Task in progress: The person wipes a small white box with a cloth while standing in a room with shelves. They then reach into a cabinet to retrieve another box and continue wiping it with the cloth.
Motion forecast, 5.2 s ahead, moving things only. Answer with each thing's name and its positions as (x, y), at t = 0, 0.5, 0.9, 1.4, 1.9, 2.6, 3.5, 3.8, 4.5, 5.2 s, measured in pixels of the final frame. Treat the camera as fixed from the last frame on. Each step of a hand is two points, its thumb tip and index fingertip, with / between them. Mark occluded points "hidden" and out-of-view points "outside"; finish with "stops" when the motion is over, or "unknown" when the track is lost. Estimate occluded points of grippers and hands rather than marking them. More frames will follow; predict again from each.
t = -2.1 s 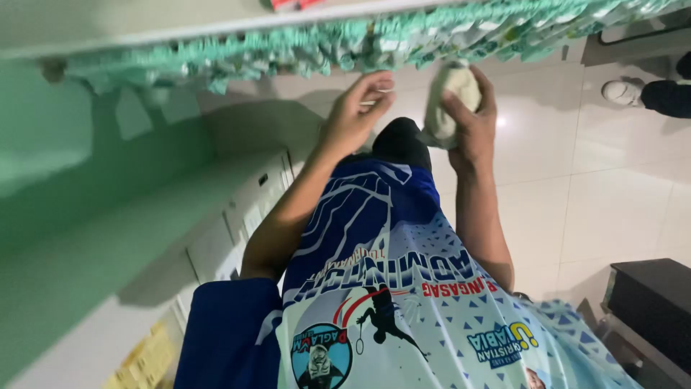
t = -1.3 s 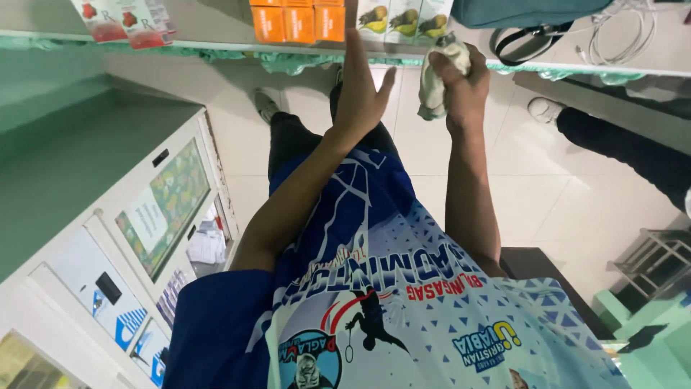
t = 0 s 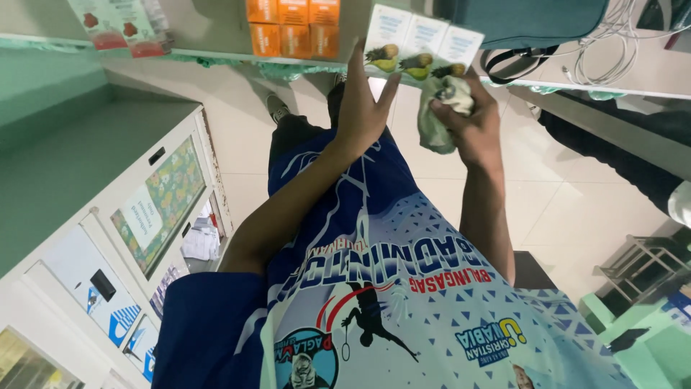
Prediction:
crumpled pale cloth: (443, 111) (417, 97) (376, 140) (360, 125) (348, 114) (356, 122) (524, 196) (522, 218) (454, 256) (444, 230)
small white and teal box with fruit picture: (387, 42) (244, 95) (322, 85) (326, 68) (308, 64) (283, 87) outside (681, 365) outside (568, 381)
bunch of white boxes with fruit pictures: (430, 51) (367, 44) (354, 90) (349, 81) (333, 75) (323, 83) (323, 10) stops
left hand: (398, 76)/(363, 37) (359, 68)/(316, 25) (331, 112)/(293, 88) (327, 97)/(292, 76) (302, 88)/(288, 73) (285, 105)/(278, 96) (504, 188)/(522, 144) (516, 197)/(538, 161) (451, 229)/(474, 206) (442, 211)/(467, 184)
right hand: (432, 107)/(442, 86) (405, 90)/(413, 61) (363, 133)/(369, 120) (349, 118)/(359, 97) (338, 106)/(347, 93) (343, 114)/(357, 96) (530, 190)/(546, 182) (506, 218)/(540, 211) (453, 252)/(470, 255) (443, 225)/(463, 226)

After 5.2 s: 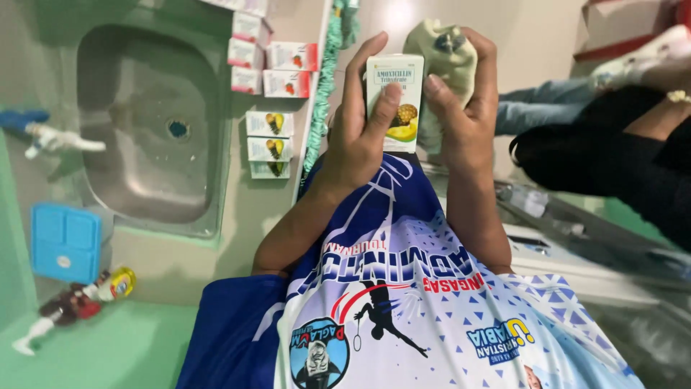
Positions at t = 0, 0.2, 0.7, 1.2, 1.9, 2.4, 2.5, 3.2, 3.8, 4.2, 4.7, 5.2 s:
crumpled pale cloth: (445, 73) (407, 93) (412, 88) (389, 112) (406, 97) (409, 102) (422, 90) (392, 107) (403, 92) (394, 108) (395, 111) (401, 120)
small white and teal box with fruit picture: (394, 103) (354, 93) (368, 113) (341, 95) (354, 98) (360, 102) (375, 111) (354, 114) (371, 127) (356, 115) (357, 103) (363, 107)
left hand: (392, 90)/(383, 40) (348, 79)/(335, 34) (362, 103)/(354, 60) (335, 82)/(325, 43) (347, 85)/(344, 45) (353, 89)/(347, 44) (367, 103)/(367, 47) (358, 90)/(357, 44) (367, 105)/(362, 49) (346, 84)/(348, 43) (348, 73)/(350, 32) (354, 79)/(354, 32)
right hand: (430, 80)/(453, 37) (387, 109)/(404, 63) (399, 97)/(421, 59) (375, 121)/(388, 83) (400, 104)/(411, 62) (402, 114)/(415, 67) (413, 100)/(436, 59) (380, 123)/(402, 78) (394, 103)/(412, 65) (383, 120)/(397, 82) (384, 127)/(394, 83) (388, 131)/(402, 91)

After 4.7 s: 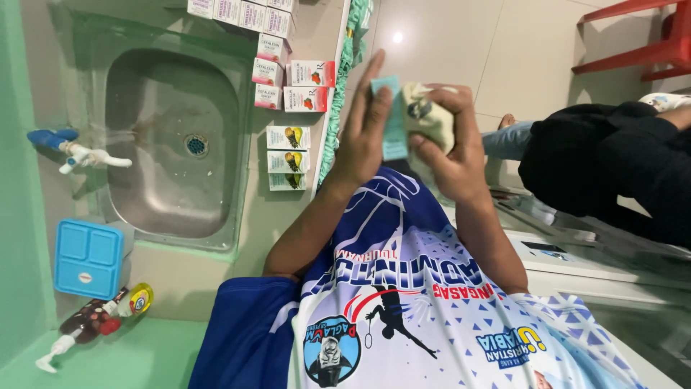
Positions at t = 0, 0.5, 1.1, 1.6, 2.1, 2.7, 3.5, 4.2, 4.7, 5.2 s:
crumpled pale cloth: (428, 124) (434, 132) (450, 134) (486, 168) (495, 210) (487, 261) (487, 279) (491, 290) (475, 286) (464, 292)
small white and teal box with fruit picture: (389, 118) (396, 121) (414, 140) (451, 169) (458, 196) (445, 263) (451, 260) (457, 303) (446, 294) (432, 293)
left hand: (383, 90)/(380, 54) (391, 95)/(385, 53) (418, 119)/(414, 75) (460, 151)/(460, 107) (469, 183)/(472, 135) (454, 262)/(459, 201) (455, 261)/(460, 199) (463, 301)/(466, 239) (451, 297)/(453, 230) (435, 289)/(439, 237)
right hand: (417, 139)/(426, 98) (420, 143)/(434, 105) (437, 140)/(459, 112) (474, 172)/(500, 143) (484, 215)/(509, 184) (476, 266)/(502, 236) (477, 291)/(495, 257) (474, 292)/(503, 271) (461, 286)/(486, 267) (449, 292)/(475, 273)

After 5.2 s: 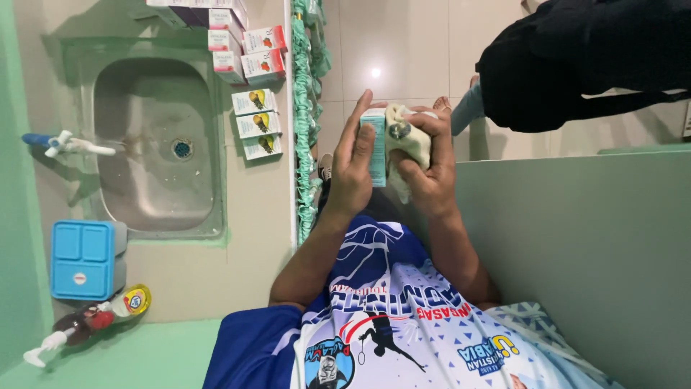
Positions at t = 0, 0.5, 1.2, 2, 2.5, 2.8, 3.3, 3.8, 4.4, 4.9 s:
crumpled pale cloth: (407, 145) (382, 172) (377, 179) (368, 189) (377, 191) (385, 182) (381, 189) (375, 196) (392, 183) (404, 178)
small white and teal box with fruit picture: (374, 147) (346, 165) (340, 175) (334, 165) (340, 173) (349, 181) (340, 178) (339, 171) (353, 179) (360, 175)
left hand: (367, 129)/(366, 90) (334, 145)/(337, 108) (325, 155)/(331, 117) (316, 146)/(327, 116) (324, 151)/(339, 119) (340, 157)/(353, 120) (343, 160)/(338, 115) (336, 151)/(337, 110) (344, 161)/(350, 119) (364, 163)/(366, 140)
right hand: (394, 150)/(410, 119) (369, 182)/(380, 147) (363, 189)/(373, 153) (359, 200)/(361, 165) (366, 200)/(370, 170) (374, 190)/(385, 158) (369, 197)/(373, 162) (365, 207)/(366, 177) (383, 189)/(393, 157) (403, 179)/(413, 146)

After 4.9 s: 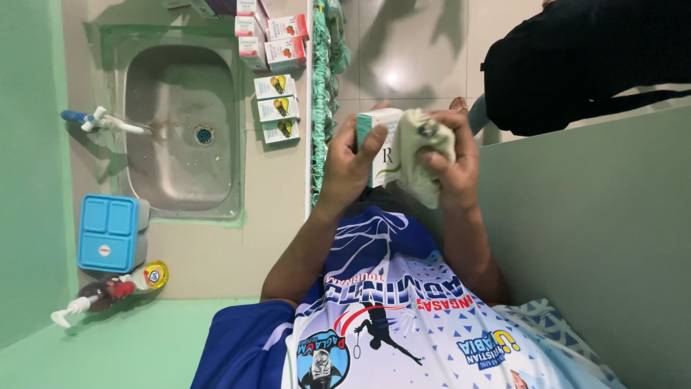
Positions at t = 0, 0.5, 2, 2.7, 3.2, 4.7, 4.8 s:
small white and teal box with fruit picture: (380, 146) (383, 145) (377, 137) (385, 148) (381, 151) (380, 167) (381, 168)
left hand: (385, 130)/(387, 114) (371, 123)/(395, 131) (372, 119)/(378, 112) (378, 138)/(399, 126) (365, 129)/(378, 111) (395, 148)/(410, 138) (396, 148)/(409, 135)
right hand: (422, 151)/(433, 120) (417, 149)/(429, 120) (408, 165)/(421, 134) (411, 153)/(433, 126) (407, 160)/(426, 130) (409, 154)/(422, 125) (409, 154)/(423, 124)

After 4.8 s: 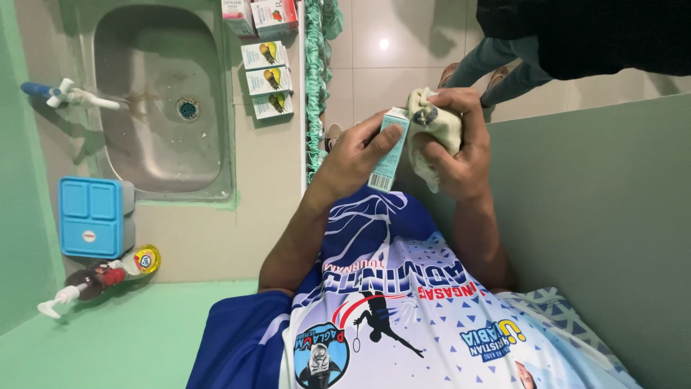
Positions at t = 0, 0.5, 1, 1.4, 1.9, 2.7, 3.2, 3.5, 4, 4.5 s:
crumpled pale cloth: (433, 132) (427, 135) (435, 133) (436, 129) (431, 132) (413, 128) (410, 143) (417, 128) (420, 122) (418, 129)
small white and teal box with fruit picture: (389, 149) (388, 140) (394, 149) (399, 140) (393, 137) (377, 130) (376, 122) (383, 129) (385, 136) (382, 136)
left hand: (408, 128)/(419, 112) (389, 112)/(407, 103) (404, 125)/(410, 102) (401, 121)/(415, 102) (398, 115)/(408, 91) (371, 106)/(392, 93) (374, 100)/(385, 85) (379, 108)/(387, 89) (383, 118)/(395, 100) (386, 114)/(401, 110)
right hand: (417, 133)/(434, 100) (414, 144)/(428, 102) (420, 135)/(437, 106) (433, 144)/(442, 107) (420, 137)/(435, 115) (408, 141)/(416, 109) (401, 154)/(412, 122) (407, 131)/(419, 105) (415, 132)/(426, 101) (415, 143)/(426, 108)

